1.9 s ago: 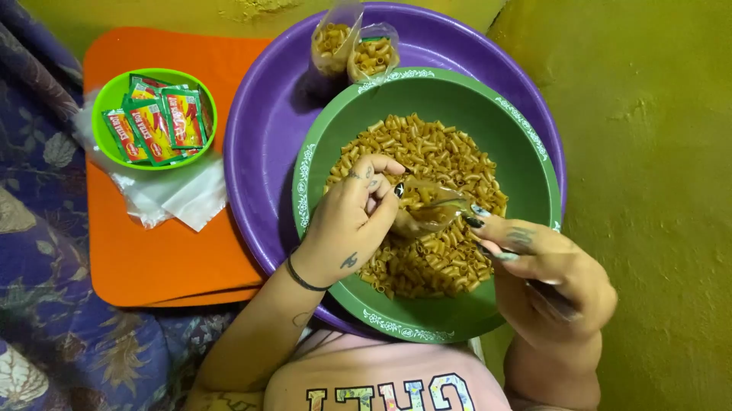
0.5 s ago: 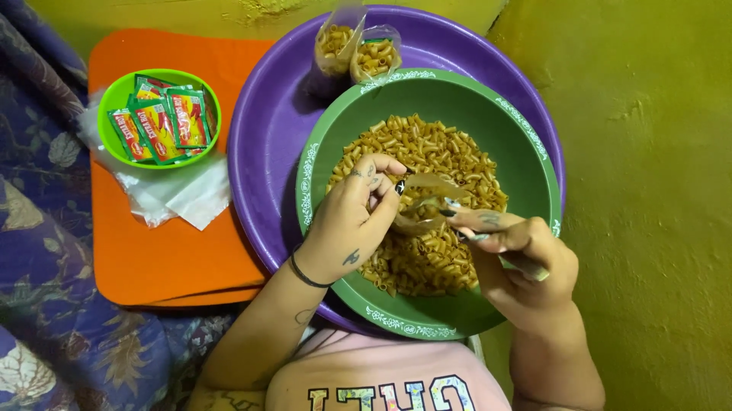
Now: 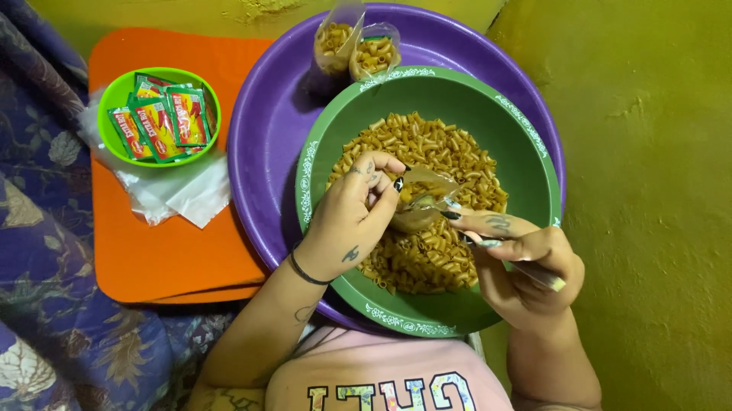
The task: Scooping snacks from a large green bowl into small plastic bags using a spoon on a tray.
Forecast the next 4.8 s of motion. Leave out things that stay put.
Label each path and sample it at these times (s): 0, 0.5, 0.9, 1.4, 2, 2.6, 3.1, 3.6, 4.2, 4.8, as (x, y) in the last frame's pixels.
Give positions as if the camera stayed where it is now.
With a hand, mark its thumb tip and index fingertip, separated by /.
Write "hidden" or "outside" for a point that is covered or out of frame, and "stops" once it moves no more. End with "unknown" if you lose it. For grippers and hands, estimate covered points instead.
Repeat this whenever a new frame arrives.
metal spoon: (480, 237) (481, 237) (481, 232) (498, 229) (498, 228) (497, 226) (485, 228) (473, 227) (484, 227) (514, 227)
left hand: (391, 193)/(401, 172) (392, 193)/(401, 172) (400, 200)/(400, 172) (400, 213)/(401, 207) (403, 222)/(405, 215) (401, 220)/(406, 211) (402, 221)/(406, 214) (405, 220)/(409, 214) (391, 201)/(393, 177) (389, 197)/(394, 176)
right hand: (471, 252)/(506, 256) (474, 253)/(504, 255) (481, 247)/(502, 248) (500, 245)/(535, 249) (498, 243)/(532, 244) (497, 238)/(528, 244) (482, 238)/(503, 242) (474, 241)/(495, 244) (480, 241)/(508, 244) (530, 233)/(551, 215)

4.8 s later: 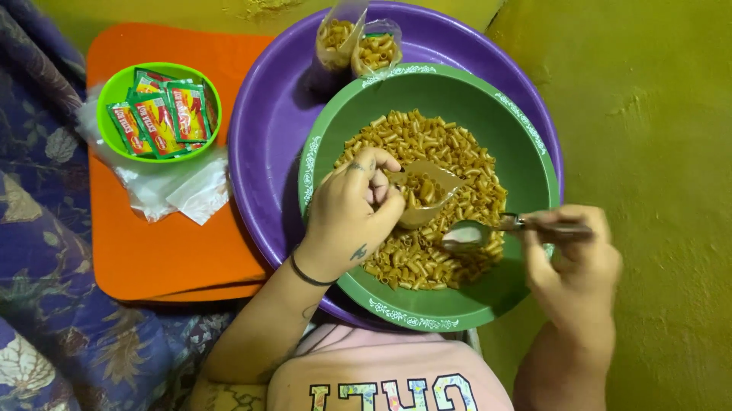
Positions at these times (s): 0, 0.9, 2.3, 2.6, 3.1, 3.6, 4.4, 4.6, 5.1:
metal spoon: (515, 225) (513, 218) (473, 232) (509, 230) (501, 224) (475, 219) (490, 231) (495, 232) (509, 233)
right hand: (530, 231)/(551, 213) (536, 207)/(568, 194) (469, 248)/(491, 255) (503, 247)/(543, 247) (497, 247)/(530, 241) (473, 231)/(497, 230) (492, 240)/(524, 246) (501, 240)/(528, 243) (506, 239)/(530, 250)

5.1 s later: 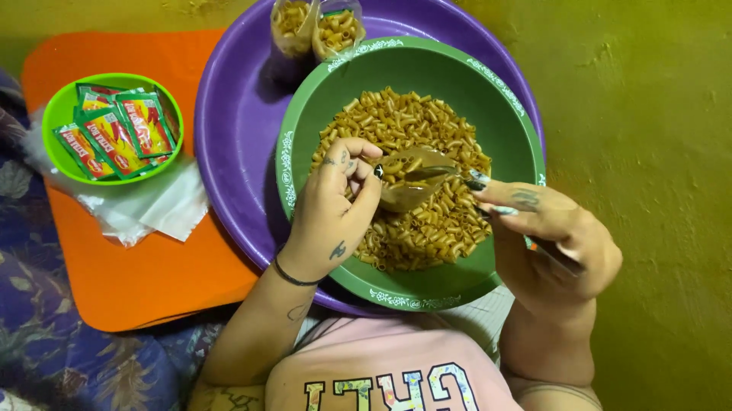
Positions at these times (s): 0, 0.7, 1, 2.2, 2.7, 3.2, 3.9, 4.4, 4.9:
metal spoon: (492, 205) (552, 222) (460, 223) (522, 173) (462, 222) (491, 207) (469, 208) (485, 212) (522, 187)
left hand: (373, 181)/(379, 156) (394, 233)/(366, 133) (382, 218)/(374, 136) (373, 182)/(382, 145) (372, 181)/(383, 144) (374, 181)/(386, 148) (377, 185)/(386, 151) (377, 187)/(385, 154) (370, 182)/(380, 149)
right hand: (490, 211)/(514, 220) (563, 233)/(601, 217) (471, 228)/(486, 210) (540, 182)/(604, 187) (461, 233)/(504, 245) (481, 218)/(523, 228) (464, 229)/(499, 234) (479, 241)/(515, 238) (542, 183)/(579, 172)

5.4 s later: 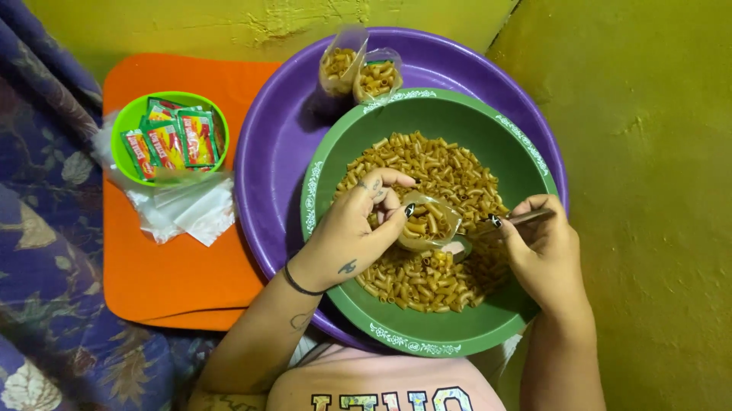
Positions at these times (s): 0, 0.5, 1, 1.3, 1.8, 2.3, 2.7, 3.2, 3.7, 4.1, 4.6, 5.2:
metal spoon: (494, 229) (484, 237) (542, 199) (508, 220) (477, 251) (485, 251) (493, 257) (491, 246) (491, 248) (468, 263) (556, 253) (452, 243)
clear plastic bag of snacks: (427, 223) (427, 223) (424, 220) (431, 218) (430, 220) (428, 219) (433, 218) (434, 213) (427, 205) (428, 208) (425, 213) (429, 216)
left hand: (400, 213)/(414, 185) (399, 211)/(411, 184) (400, 218)/(414, 185) (397, 210)/(411, 181) (396, 208)/(410, 181) (418, 265)/(400, 161) (402, 240)/(417, 163) (414, 249)/(406, 155) (413, 234)/(427, 184) (411, 249)/(424, 190) (410, 261)/(413, 188) (401, 212)/(374, 202)
right hand: (509, 224)/(525, 215) (496, 222)/(518, 205) (568, 182)/(619, 175) (512, 231)/(573, 238) (476, 262)/(491, 278) (487, 264)/(503, 275) (491, 274)/(515, 288) (494, 246)/(519, 268) (491, 261)/(508, 278) (463, 280)/(486, 298) (578, 267)/(642, 292) (496, 211)/(529, 163)

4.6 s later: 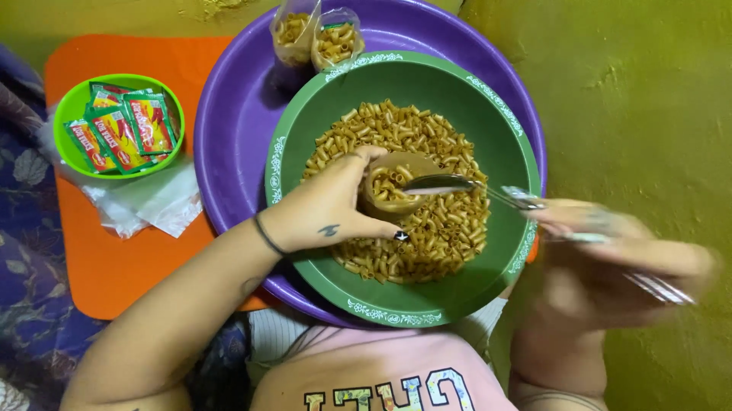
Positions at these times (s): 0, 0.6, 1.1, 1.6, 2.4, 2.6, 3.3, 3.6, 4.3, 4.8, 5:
metal spoon: (538, 215) (435, 213) stops
clear plastic bag of snacks: (400, 184) (403, 187) (397, 181) (276, 81) (243, 93) (235, 88) (242, 88) (239, 94) (233, 87) stops
left hand: (388, 235)/(386, 159) (372, 184)/(344, 177) (363, 168)/(330, 199) (191, 97)/(176, 119) (188, 104)/(199, 128) (174, 90)/(188, 124) (204, 105)/(194, 128) (182, 130)/(180, 138) (175, 196)/(174, 183) (205, 209)/(192, 192) (193, 208)/(196, 199)
right hand: (557, 227)/(624, 247) (474, 176)/(505, 121) (435, 169)/(437, 158) (318, 7)/outside (241, 54)/(232, 47) (239, 47)/(226, 41) (256, 55)/(244, 35) (264, 52)/(252, 39) (292, 222)/(262, 199) (303, 234)/(278, 213) (305, 235)/(283, 217)

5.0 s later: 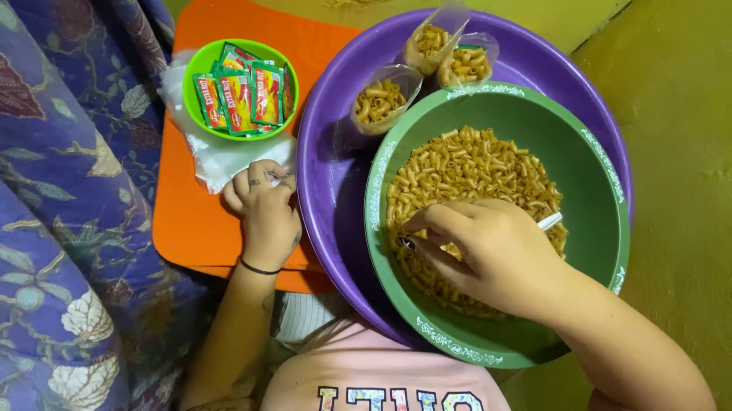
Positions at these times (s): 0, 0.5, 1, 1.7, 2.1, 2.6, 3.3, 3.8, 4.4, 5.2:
empty crumpled clear plastic bag: hidden (288, 198) (317, 238) (409, 219) (470, 241) (512, 257) (501, 259) (489, 259) (495, 233) (481, 186)
left hand: (296, 190)/(300, 183) (277, 213)/(272, 205) (278, 213)/(258, 197) (318, 217)/(309, 203) (300, 216)/(278, 187) (492, 241)/(493, 232) (493, 220)/(482, 248) (481, 222)/(472, 236) (500, 277)/(496, 258) (468, 174)/(470, 159)
right hand: (428, 252)/(416, 230) (437, 245)/(424, 226) (352, 313)/(350, 207) (438, 223)/(422, 208) (506, 250)/(502, 232) (528, 268)/(541, 269) (529, 259)/(504, 243) (507, 281)/(520, 234) (500, 281)/(505, 265) (478, 203)/(494, 182)

